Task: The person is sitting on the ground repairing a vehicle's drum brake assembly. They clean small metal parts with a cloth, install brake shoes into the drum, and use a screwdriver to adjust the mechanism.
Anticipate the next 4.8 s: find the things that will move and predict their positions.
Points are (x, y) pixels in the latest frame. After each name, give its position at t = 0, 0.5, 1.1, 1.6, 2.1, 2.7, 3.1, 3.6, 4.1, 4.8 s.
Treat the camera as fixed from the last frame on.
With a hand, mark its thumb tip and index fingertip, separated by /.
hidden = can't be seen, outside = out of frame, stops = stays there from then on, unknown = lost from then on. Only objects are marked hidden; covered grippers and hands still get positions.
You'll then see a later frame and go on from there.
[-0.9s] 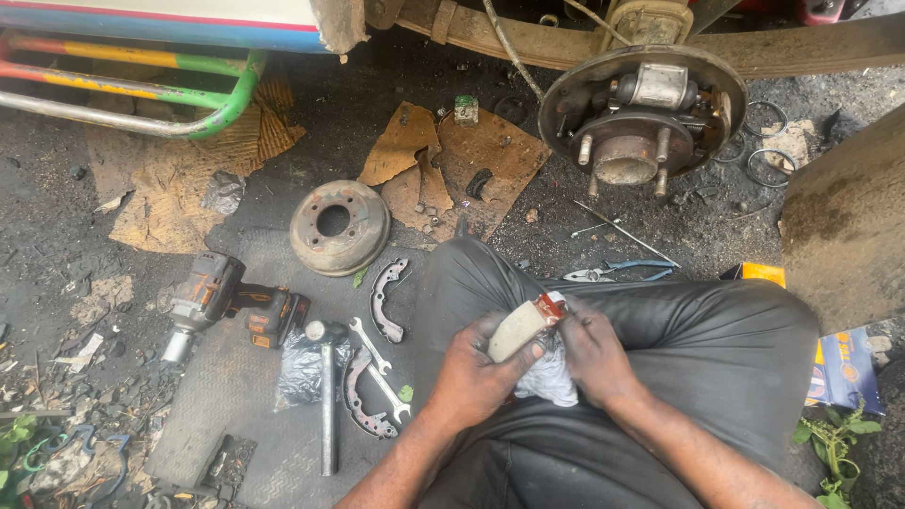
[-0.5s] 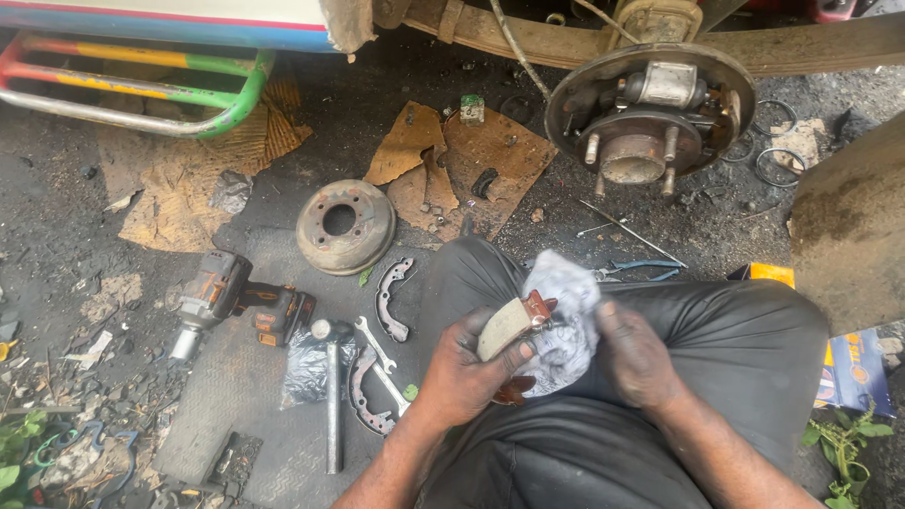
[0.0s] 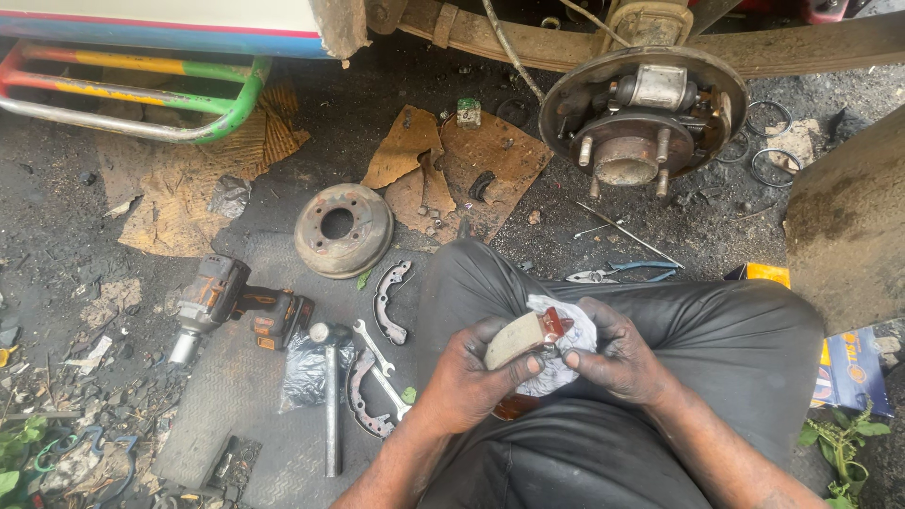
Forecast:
red-brown brake shoe with pale lining: (519, 341) (514, 334) (502, 326) (510, 331) (521, 333) (489, 319) (417, 297) (443, 209) (530, 105) (557, 97)
crumpled white cloth: (560, 346) (555, 364) (574, 326) (549, 350) (586, 321) (543, 335) (530, 337) (571, 236) (561, 252) (563, 244)
left hand: (539, 362)/(540, 339) (534, 351)/(533, 333) (522, 345)/(518, 333) (529, 353)/(527, 332) (537, 359)/(531, 343) (507, 345)/(503, 311) (436, 312)/(419, 277) (448, 218)/(435, 187) (533, 113)/(521, 89) (556, 107)/(548, 83)
right hand: (569, 358)/(558, 328) (575, 372)/(569, 366) (617, 332)/(591, 314) (558, 339)/(557, 330) (627, 280)/(610, 286) (559, 358)/(564, 338) (545, 340)/(542, 319) (580, 277)/(582, 250) (573, 263)/(578, 254) (580, 251)/(576, 247)

